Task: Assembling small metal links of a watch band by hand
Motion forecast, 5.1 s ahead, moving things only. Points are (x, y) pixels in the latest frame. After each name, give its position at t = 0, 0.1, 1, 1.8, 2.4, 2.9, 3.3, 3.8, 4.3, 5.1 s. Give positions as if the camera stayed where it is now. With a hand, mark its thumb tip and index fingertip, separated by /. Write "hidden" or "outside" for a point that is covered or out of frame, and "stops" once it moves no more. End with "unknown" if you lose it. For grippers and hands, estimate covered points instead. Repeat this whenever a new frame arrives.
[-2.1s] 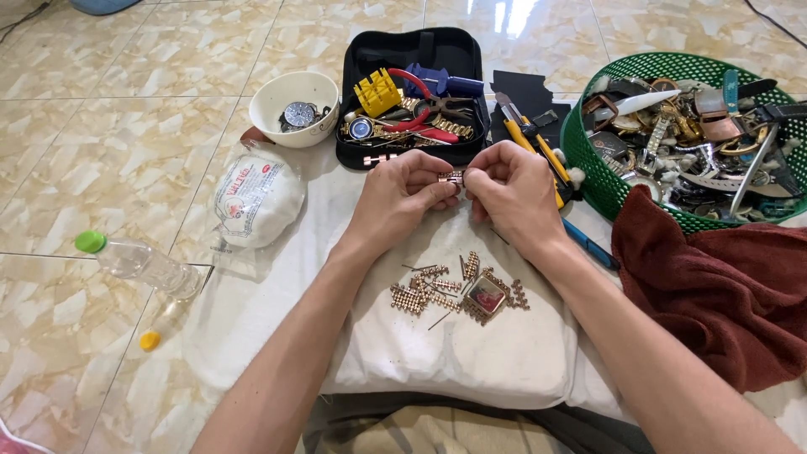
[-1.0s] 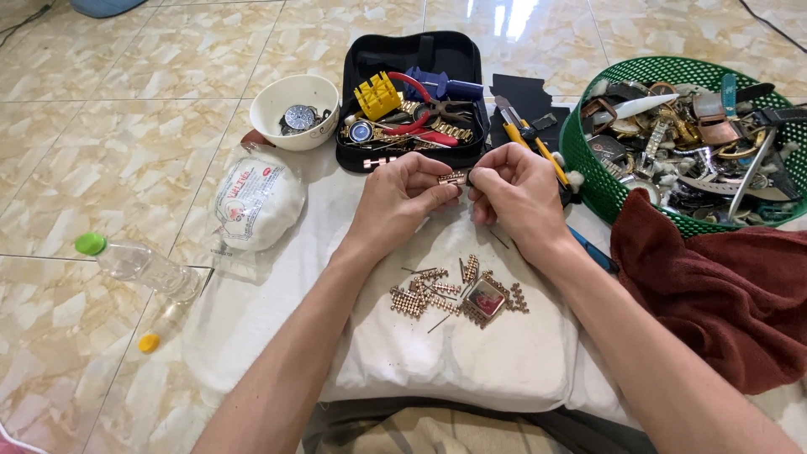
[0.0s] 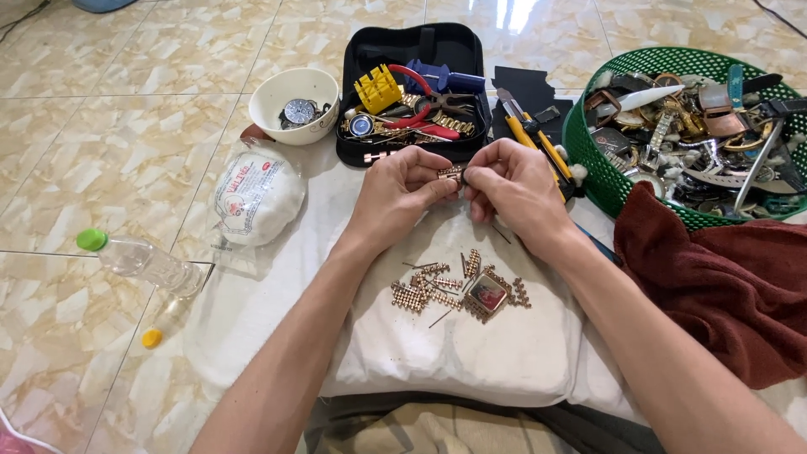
left hand: (451, 186)/(448, 165) (450, 186)/(447, 167) (462, 201)/(453, 176) (455, 190)/(448, 168) (454, 189)/(449, 169) (452, 185)/(451, 166) (453, 186)/(450, 166) (452, 183)/(447, 167) stops

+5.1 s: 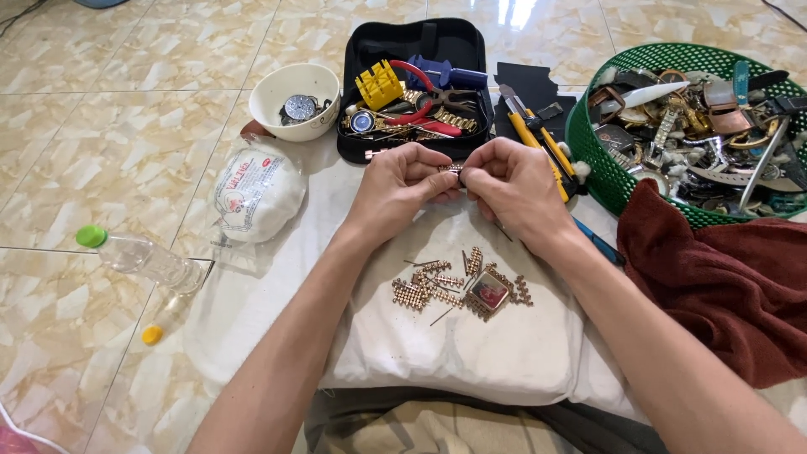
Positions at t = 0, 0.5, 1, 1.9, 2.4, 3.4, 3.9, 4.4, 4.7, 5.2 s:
left hand: (452, 177)/(451, 164) (454, 177)/(452, 157) (459, 186)/(455, 164) (455, 180)/(459, 160) (457, 180)/(463, 162) (458, 189)/(466, 158) (457, 182)/(468, 160) (450, 175)/(464, 157) stops

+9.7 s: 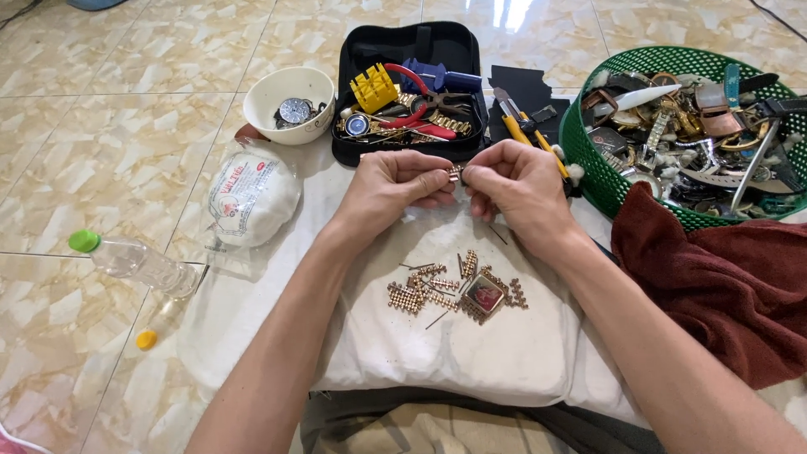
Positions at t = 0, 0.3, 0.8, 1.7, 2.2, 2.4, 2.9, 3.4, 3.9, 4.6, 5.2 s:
left hand: (445, 176)/(451, 164) (444, 175)/(450, 163) (447, 177)/(451, 164) (459, 204)/(456, 148) (454, 195)/(451, 158) (454, 191)/(445, 155) (452, 177)/(446, 153) (450, 176)/(445, 151) (457, 196)/(452, 164) stops

